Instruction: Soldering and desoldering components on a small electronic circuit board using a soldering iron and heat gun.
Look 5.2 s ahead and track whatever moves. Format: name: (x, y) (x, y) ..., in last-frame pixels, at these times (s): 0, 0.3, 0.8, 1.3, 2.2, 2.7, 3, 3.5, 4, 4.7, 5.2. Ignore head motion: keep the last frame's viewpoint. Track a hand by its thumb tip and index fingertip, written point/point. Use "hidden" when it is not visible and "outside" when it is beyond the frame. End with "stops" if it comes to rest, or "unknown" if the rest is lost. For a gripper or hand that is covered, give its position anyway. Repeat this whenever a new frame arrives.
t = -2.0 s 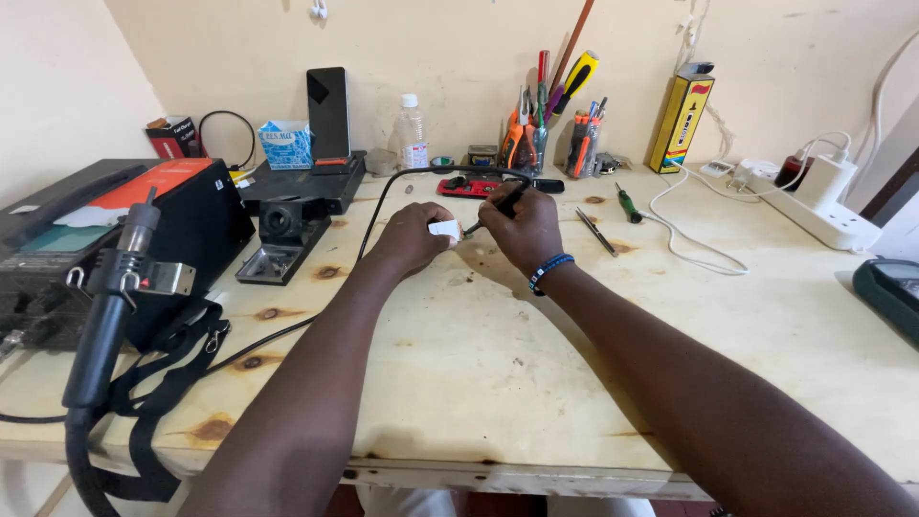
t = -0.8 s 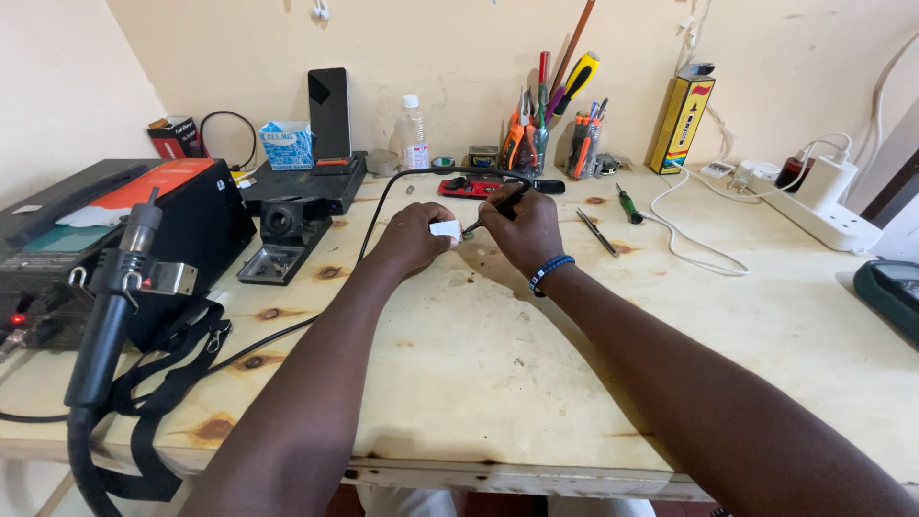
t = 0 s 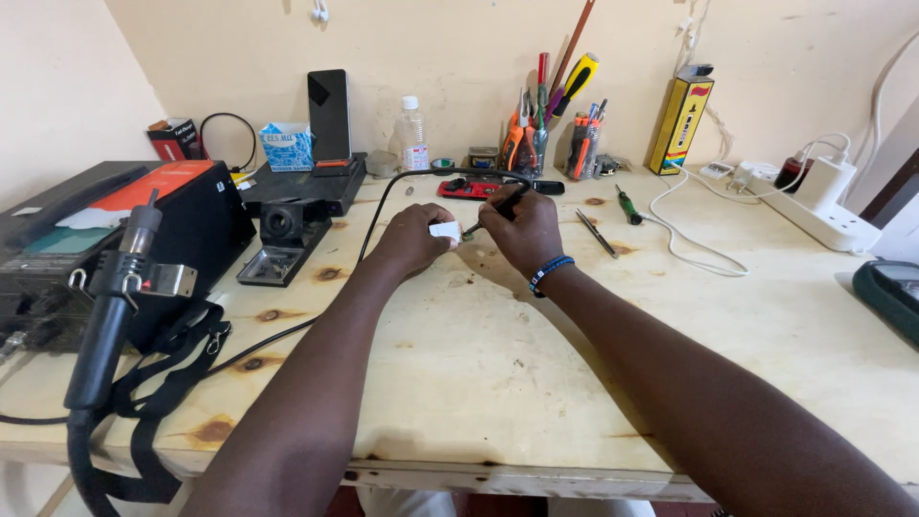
black corded soldering iron: (504, 205) (505, 205) (523, 191) (522, 187) (519, 195) (519, 195) (520, 193) (520, 195) (518, 195) (568, 179) (551, 192)
small white rectangular component: (445, 231) (446, 231) (448, 231) (445, 211) (468, 218) (469, 209) (470, 210) (472, 214) (470, 214) (370, 188) (407, 196)
left hand: (454, 245)/(454, 223) (453, 244)/(453, 223) (455, 242)/(454, 222) (445, 214)/(444, 206) (464, 231)/(463, 213) (473, 233)/(469, 213) (474, 235)/(471, 215) (470, 234)/(470, 211) (461, 225)/(466, 205) (362, 192)/(363, 189) (406, 204)/(402, 195)
right hand: (483, 210)/(485, 210) (486, 209)/(486, 208) (501, 191)/(502, 195) (503, 180)/(508, 174) (480, 209)/(486, 177) (480, 208)/(487, 175) (483, 210)/(490, 174) (485, 208)/(490, 175) (484, 210)/(490, 176) (552, 150)/(537, 166) (534, 171)/(527, 182)

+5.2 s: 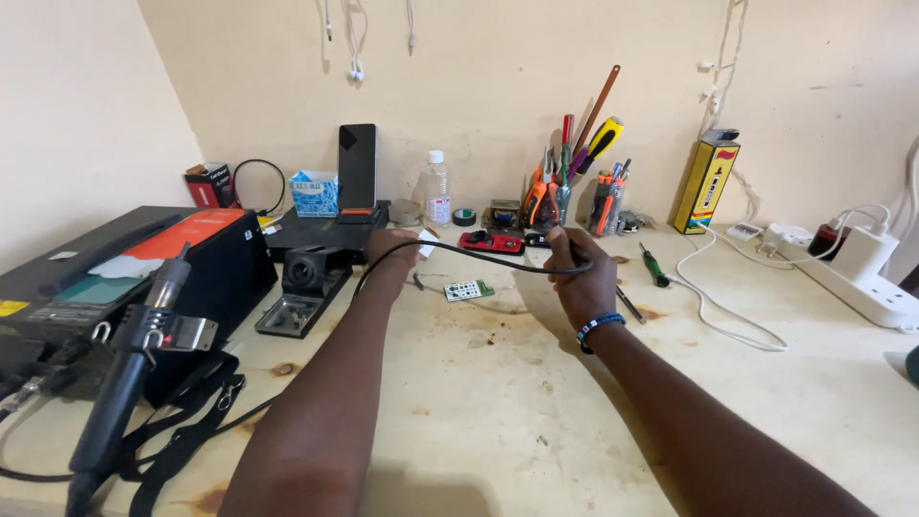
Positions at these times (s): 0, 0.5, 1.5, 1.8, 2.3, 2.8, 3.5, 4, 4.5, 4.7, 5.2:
black corded soldering iron: (572, 251) (546, 263) (561, 255) (558, 259) (553, 257) (536, 255) (517, 223) (511, 232) stops
small white rectangular component: (427, 243) (450, 246) hidden hidden (442, 244) stops
left hand: (424, 251)/(421, 242) (452, 258)/(460, 254) (467, 284)/(476, 281) (471, 278)/(482, 278) (462, 295)/(466, 286) (464, 291)/(466, 283) (457, 285)/(462, 280) stops
right hand: (555, 231)/(547, 240) (523, 250)/(519, 247) (544, 247)/(547, 259) (539, 260)/(544, 257) (550, 232)/(549, 249) (529, 239)/(529, 246) (504, 224)/(505, 221) (501, 230)/(498, 225) (499, 233)/(493, 226) (500, 233)/(493, 227) (492, 236)/(489, 236)

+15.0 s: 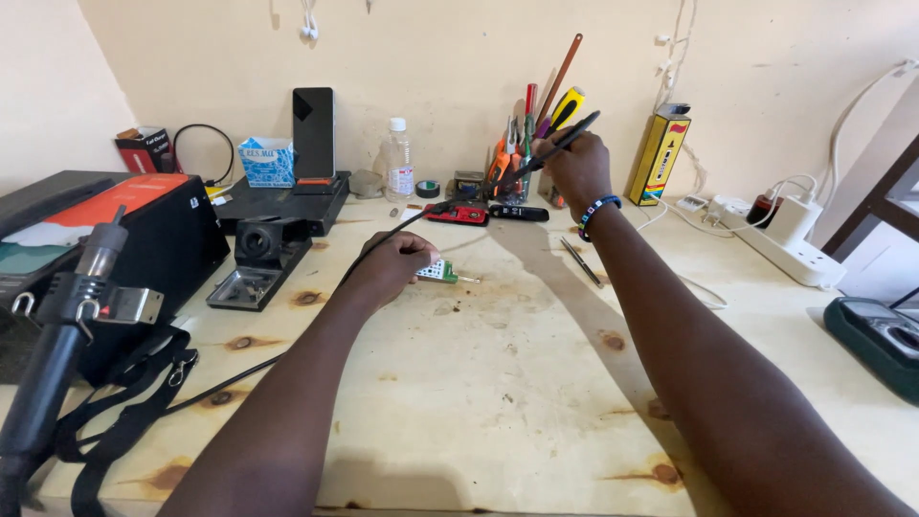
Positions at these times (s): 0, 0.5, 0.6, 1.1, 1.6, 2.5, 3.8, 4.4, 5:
black corded soldering iron: (543, 157) (511, 162) (502, 165) (507, 165) (509, 160) (460, 204) (510, 224) (488, 222) (513, 222)
red phone casing: (458, 214) (458, 214) (458, 214) (458, 214) (458, 214) (449, 210) (489, 220) (492, 213) (496, 203)
black phone cover: (518, 213) (518, 213) (518, 213) (518, 213) (518, 213) (518, 213) (546, 205) (541, 207) hidden
right hand: (535, 143)/(541, 153) (501, 162)/(502, 173) (491, 166)/(498, 176) (498, 168)/(503, 177) (493, 166)/(498, 174) (462, 220)/(445, 204) (510, 234)/(499, 214) (483, 229)/(469, 215) (505, 219)/(496, 208)

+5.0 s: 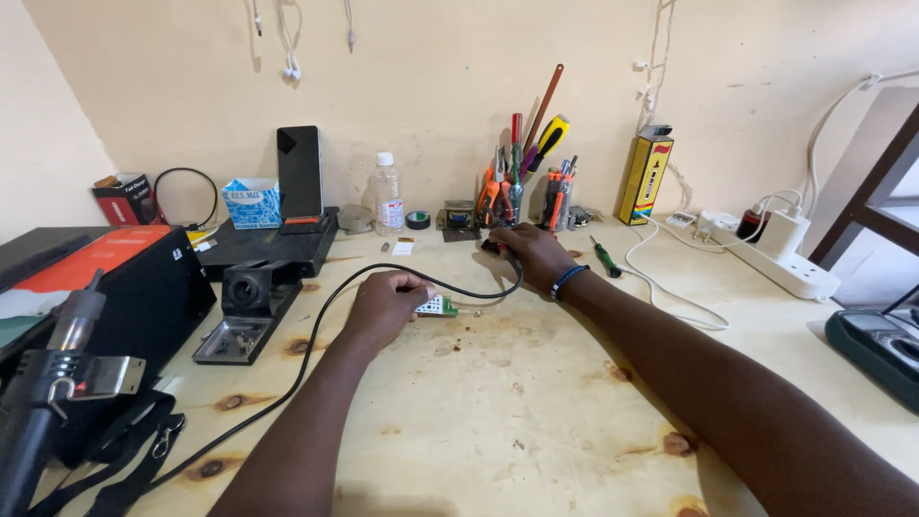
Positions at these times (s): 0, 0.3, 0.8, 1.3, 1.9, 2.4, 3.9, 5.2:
black corded soldering iron: (505, 250) (494, 220) (480, 200) (482, 189) (479, 194) (508, 186) (471, 216) (473, 219)
red phone casing: (492, 246) (511, 239) (511, 239) (511, 239) (511, 239) (511, 239) hidden hidden
right hand: (497, 247)/(487, 236) (489, 209)/(483, 201) (463, 201)/(467, 228) (467, 185)/(474, 216) (462, 193)/(467, 223) (495, 191)/(491, 206) (457, 215)/(456, 218) (458, 221)/(455, 227)

